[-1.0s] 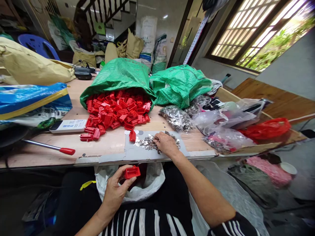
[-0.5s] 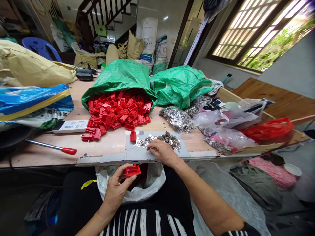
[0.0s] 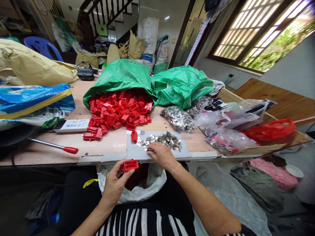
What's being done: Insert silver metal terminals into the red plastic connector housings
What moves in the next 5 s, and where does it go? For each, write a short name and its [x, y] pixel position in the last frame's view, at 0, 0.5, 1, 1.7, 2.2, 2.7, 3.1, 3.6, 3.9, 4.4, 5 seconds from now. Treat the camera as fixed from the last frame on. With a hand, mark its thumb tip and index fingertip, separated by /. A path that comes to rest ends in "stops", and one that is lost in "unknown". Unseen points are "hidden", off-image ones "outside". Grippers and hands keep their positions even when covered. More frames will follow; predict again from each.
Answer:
red plastic connector housing: [130, 165] [129, 161] [129, 164] [134, 171] [133, 170] [127, 165] [127, 162] [131, 165] [129, 163] [128, 155] [130, 155]
silver metal terminal: [148, 152] [138, 159] [135, 161] hidden hidden hidden hidden hidden hidden hidden hidden
silver metal terminal: hidden hidden hidden hidden hidden [144, 145] [136, 160] [136, 164] [137, 162] [137, 159] [136, 157]
left hand: [132, 169]/[130, 160] [131, 164]/[129, 156] [131, 167]/[131, 158] [136, 175]/[139, 165] [135, 173]/[134, 164] [129, 168]/[127, 160] [128, 166]/[127, 155] [132, 171]/[134, 156] [129, 166]/[129, 152] [131, 159]/[130, 149] [133, 158]/[135, 148]
right hand: [149, 152]/[148, 151] [140, 158]/[138, 159] [138, 159]/[134, 162] [138, 169]/[141, 163] [142, 168]/[141, 163] [145, 147]/[145, 148] [137, 157]/[140, 155] [133, 166]/[139, 161] [137, 162]/[140, 161] [141, 157]/[136, 148] [140, 158]/[137, 157]

